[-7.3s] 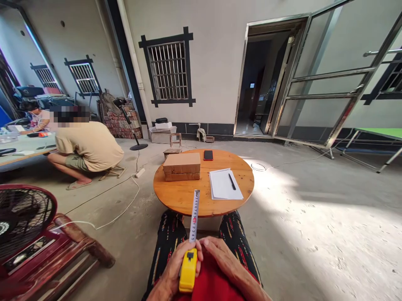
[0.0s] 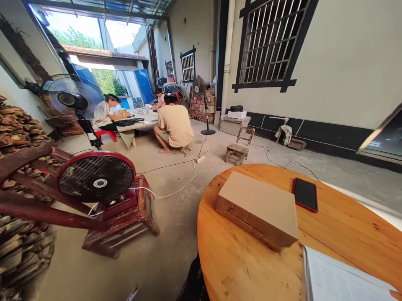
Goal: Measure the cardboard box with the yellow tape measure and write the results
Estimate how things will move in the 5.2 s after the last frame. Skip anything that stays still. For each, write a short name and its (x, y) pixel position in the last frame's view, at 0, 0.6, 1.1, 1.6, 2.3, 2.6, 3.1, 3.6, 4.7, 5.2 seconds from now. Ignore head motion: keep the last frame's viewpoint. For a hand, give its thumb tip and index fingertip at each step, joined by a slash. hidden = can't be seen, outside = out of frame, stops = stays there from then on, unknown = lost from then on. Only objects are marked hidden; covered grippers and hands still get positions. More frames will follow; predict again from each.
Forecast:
yellow tape measure: hidden hidden (188, 213) (197, 226) (192, 237) outside outside outside stops
brown cardboard box: (258, 209) (258, 209) (258, 209) (265, 221) (267, 235) (268, 236) (268, 247) (270, 255) stops

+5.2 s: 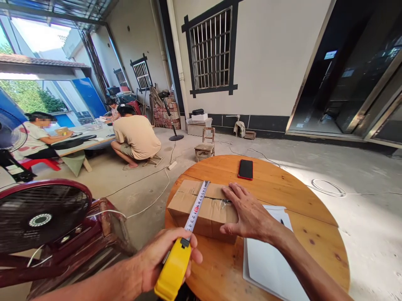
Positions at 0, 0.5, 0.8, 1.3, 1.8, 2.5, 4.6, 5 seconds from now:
yellow tape measure: (173, 268) (149, 264) (143, 238) (164, 205) (165, 201) (135, 207) (136, 264) (153, 261)
brown cardboard box: (203, 211) (203, 211) (204, 211) (201, 210) (201, 210) (201, 210) (192, 196) (193, 196)
left hand: (191, 231)/(194, 244) (176, 224)/(178, 240) (176, 216)/(172, 230) (188, 203)/(183, 212) (187, 202)/(182, 211) (162, 206)/(154, 217) (159, 229)/(161, 248) (171, 227)/(174, 240)
right hand: (224, 231)/(223, 190) (228, 223)/(222, 187) (229, 210)/(233, 184) (229, 211)/(239, 186) (230, 212)/(230, 197) (228, 211)/(227, 196) (212, 176)/(217, 184) (217, 181)/(218, 176)

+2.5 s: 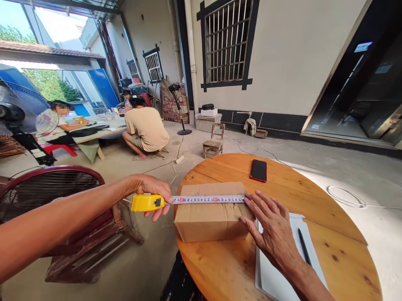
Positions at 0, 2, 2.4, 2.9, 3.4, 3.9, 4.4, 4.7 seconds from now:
yellow tape measure: (148, 202) (148, 262) (164, 260) (168, 263) (163, 258) (170, 219) (179, 219) (172, 249)
brown cardboard box: (212, 211) (205, 195) (206, 196) (206, 196) (206, 196) (210, 194) (224, 192) (224, 204)
left hand: (174, 203)/(167, 215) (171, 228)/(173, 247) (183, 226)/(185, 240) (186, 229)/(188, 244) (177, 220)/(181, 231) (176, 195)/(179, 201) (183, 194)/(187, 202) (179, 219)/(183, 226)
right hand: (244, 216)/(244, 199) (227, 176)/(230, 184) (231, 181)/(231, 175) (231, 182)/(231, 175) (232, 181)/(233, 174) (239, 191)/(241, 185) (255, 196)/(255, 189) (257, 206)/(258, 193)

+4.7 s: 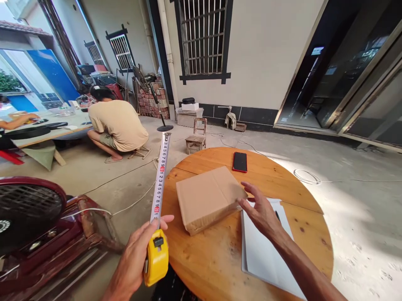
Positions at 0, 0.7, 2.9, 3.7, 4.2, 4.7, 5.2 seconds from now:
yellow tape measure: (156, 257) (162, 222) (246, 264) (241, 258) (245, 252) stops
brown cardboard box: (210, 199) (198, 183) stops
black pen: (278, 218) (278, 218) (282, 230) (274, 224) (281, 219) (275, 227) (273, 227)
left hand: (163, 223)/(168, 229) (165, 199)/(168, 201) (248, 232)/(251, 242) (242, 227)/(247, 239) (245, 223)/(252, 235) (245, 223)/(252, 233) (244, 223)/(251, 231)
right hand: (241, 197)/(242, 184) (225, 204)/(228, 184) (274, 225)/(267, 225) (269, 221)/(262, 218) (272, 215)/(264, 216) (260, 222)/(257, 226) (258, 223)/(254, 225)

